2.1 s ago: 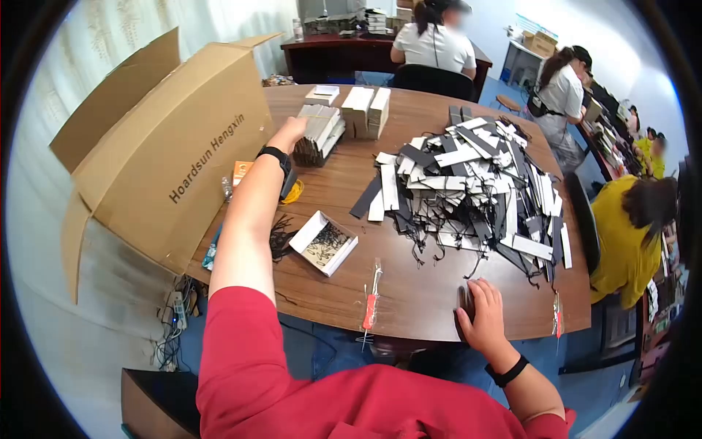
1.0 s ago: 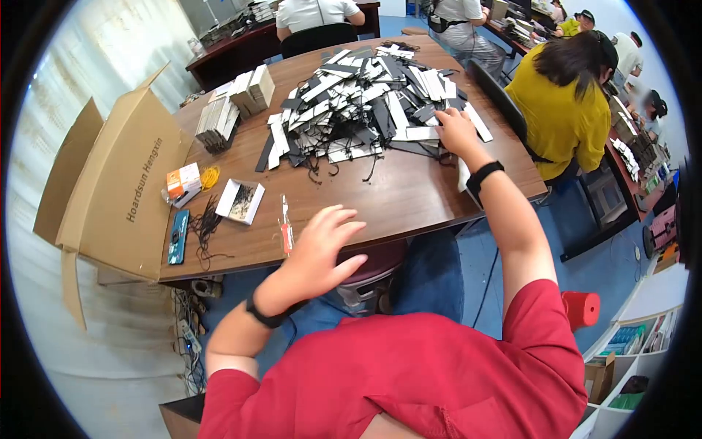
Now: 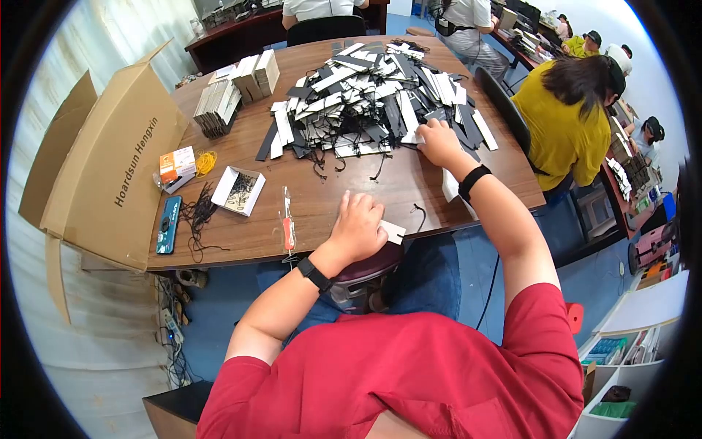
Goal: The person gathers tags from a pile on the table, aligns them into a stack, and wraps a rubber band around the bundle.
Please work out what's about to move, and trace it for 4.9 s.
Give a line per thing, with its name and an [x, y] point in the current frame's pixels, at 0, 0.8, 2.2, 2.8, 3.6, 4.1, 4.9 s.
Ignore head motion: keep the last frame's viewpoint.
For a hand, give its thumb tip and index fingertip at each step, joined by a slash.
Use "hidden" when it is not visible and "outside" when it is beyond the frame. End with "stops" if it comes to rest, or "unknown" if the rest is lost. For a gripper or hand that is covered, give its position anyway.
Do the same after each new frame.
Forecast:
stack of stringed tags: [384, 228] [382, 226] [379, 206] [370, 205] stops
black and white tag: [415, 136] [438, 137] hidden hidden hidden hidden hidden
black and white tag: hidden hidden hidden [416, 148] [415, 146] [423, 136] [369, 198]
left hand: [380, 224]/[381, 212] [372, 229]/[379, 217] [363, 216]/[369, 208] [363, 215]/[369, 206] [360, 215]/[364, 204] stops
right hand: [424, 144]/[423, 134] [439, 119]/[434, 111] [417, 218]/[418, 209] [381, 201]/[373, 197] [412, 153]/[415, 152] [432, 139]/[435, 145] [387, 199]/[372, 194]

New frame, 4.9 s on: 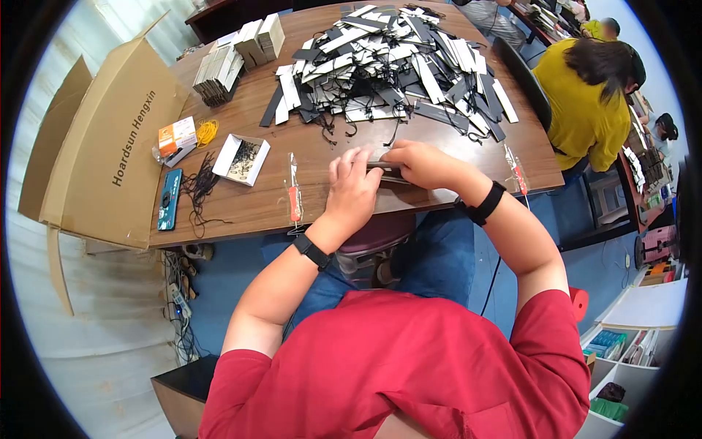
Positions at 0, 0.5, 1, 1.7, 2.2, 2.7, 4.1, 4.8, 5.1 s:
stack of stringed tags: [381, 176] [386, 173] [393, 177] [389, 180] [390, 182] [391, 184] [392, 180] [392, 180] [396, 186]
black and white tag: [433, 113] [433, 113] [433, 113] [434, 132] [445, 139] [467, 135] hidden hidden hidden
black and white tag: hidden hidden hidden hidden hidden hidden hidden [462, 84] [472, 71]
left hand: [371, 180]/[380, 168] [374, 182]/[380, 173] [372, 183]/[381, 173] [380, 185]/[385, 167] [379, 186]/[385, 172] [379, 187]/[384, 174] [381, 186]/[383, 170] [381, 189]/[386, 165] [384, 192]/[388, 176]
right hand: [402, 168]/[386, 162] [444, 139]/[445, 128] [404, 170]/[405, 167] [443, 139]/[437, 130] [434, 155]/[452, 143] [499, 152]/[494, 147] [408, 159]/[411, 150] [452, 94]/[463, 95] [503, 80]/[497, 79]

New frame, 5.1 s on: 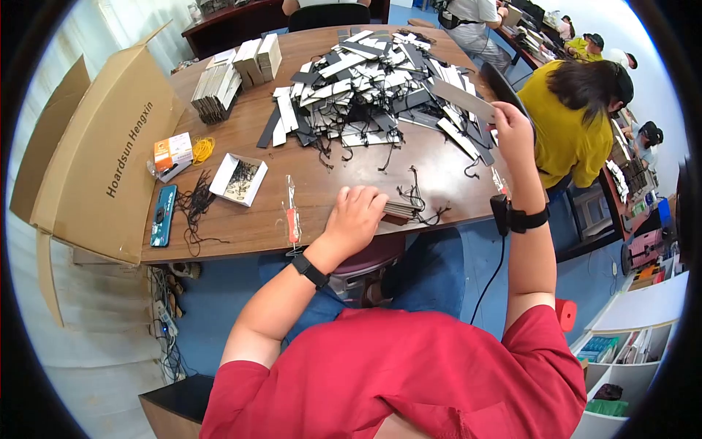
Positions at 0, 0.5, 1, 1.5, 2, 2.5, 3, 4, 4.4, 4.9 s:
black and white tag: [464, 100] [388, 195] hidden hidden hidden hidden hidden hidden hidden hidden
black and white tag: hidden hidden hidden hidden [398, 116] [396, 188] hidden hidden hidden hidden
black and white tag: [458, 138] [458, 138] [458, 138] [458, 138] [458, 138] [458, 138] [458, 138] [389, 189] hidden hidden
black and white tag: hidden hidden hidden hidden hidden [426, 119] [426, 119] [426, 119] [419, 121] [386, 190]
right hand: [493, 108]/[487, 107] [406, 199]/[396, 195] [441, 218]/[439, 209] [394, 131]/[395, 125] [401, 125]/[397, 117] [423, 191]/[421, 186] [464, 182]/[449, 175] [403, 192]/[394, 187] [431, 124]/[430, 121] [400, 194]/[400, 193]

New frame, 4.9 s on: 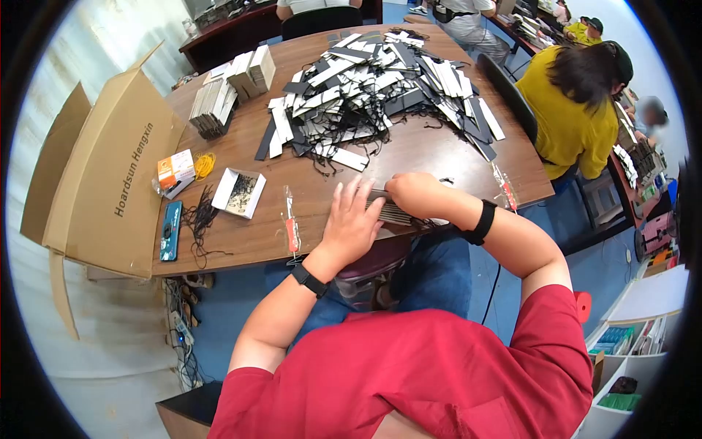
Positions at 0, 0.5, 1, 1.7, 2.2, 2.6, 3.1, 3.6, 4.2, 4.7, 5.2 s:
black and white tag: [344, 157] [349, 159] [393, 199] hidden hidden hidden hidden hidden hidden hidden hidden
black and white tag: hidden hidden [358, 146] [346, 148] [381, 180] [373, 191] hidden hidden hidden hidden hidden
black and white tag: hidden hidden hidden hidden hidden hidden [383, 177] [380, 192] hidden hidden hidden
left hand: [377, 222]/[382, 197] [378, 224]/[381, 196] [381, 227]/[381, 198] [383, 228]/[386, 200] [382, 227]/[384, 198] [382, 229]/[381, 198] [380, 225]/[383, 197] [379, 226]/[381, 197] [379, 223]/[383, 196] [375, 217]/[373, 182] [386, 220]/[387, 186]
right hand: [396, 198]/[397, 196] [369, 166]/[371, 148] [392, 189]/[399, 195] [345, 135]/[337, 123] [408, 182]/[407, 171] [395, 196]/[390, 186] [414, 175]/[415, 177] [394, 197]/[393, 187] [455, 165]/[455, 155] [390, 223]/[385, 184] [399, 222]/[406, 188]

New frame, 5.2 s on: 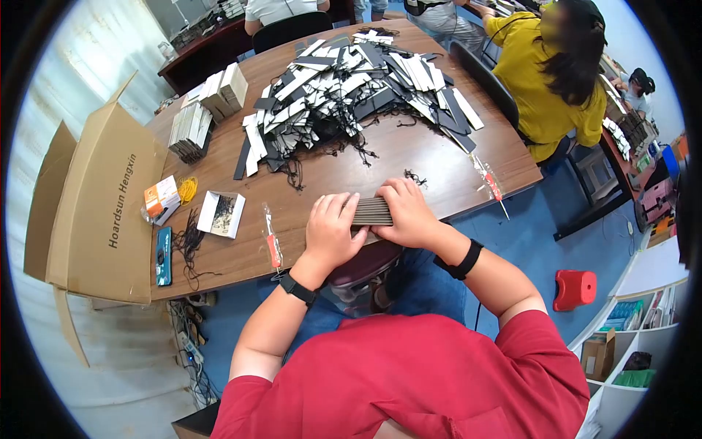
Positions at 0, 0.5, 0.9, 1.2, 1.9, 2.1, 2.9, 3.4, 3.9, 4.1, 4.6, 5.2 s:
black and white tag: hidden [434, 105] [391, 171] [403, 175] hidden hidden hidden hidden hidden hidden hidden hidden
black and white tag: hidden hidden hidden hidden [400, 85] [344, 164] hidden hidden hidden hidden hidden hidden
black and white tag: hidden hidden hidden hidden hidden hidden [440, 121] [435, 113] [364, 193] hidden hidden hidden
black and white tag: hidden hidden hidden hidden hidden hidden hidden hidden hidden hidden [275, 117] [323, 166]
right hand: [377, 228]/[380, 193] [424, 114]/[426, 110] [385, 151]/[384, 141] [405, 165]/[388, 158] [423, 85]/[423, 80] [366, 159]/[367, 154] [438, 125]/[446, 123] [438, 98]/[438, 97] [382, 201]/[382, 194] [378, 186]/[378, 187] [294, 108]/[295, 98] [378, 153]/[380, 146]

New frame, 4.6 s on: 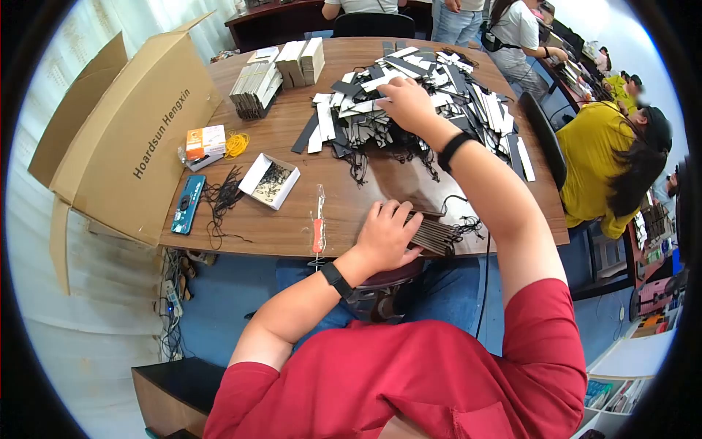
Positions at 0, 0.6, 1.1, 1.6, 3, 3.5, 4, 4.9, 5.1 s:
black and white tag: [367, 106] [397, 171] [455, 195] [425, 184] hidden hidden hidden hidden hidden
black and white tag: hidden hidden [472, 165] [474, 170] [415, 213] hidden hidden hidden hidden
black and white tag: hidden hidden [350, 136] [350, 136] [350, 136] [352, 142] [414, 195] [418, 204] [415, 205]
left hand: [416, 249]/[419, 215] [406, 248]/[406, 213] stops
right hand: [383, 104]/[385, 95] [446, 175]/[448, 169] [497, 179]/[486, 157] [443, 193]/[441, 188] [432, 219]/[421, 216] [377, 139]/[377, 137] [436, 184]/[434, 188] [432, 192]/[457, 204] [482, 184]/[497, 175]

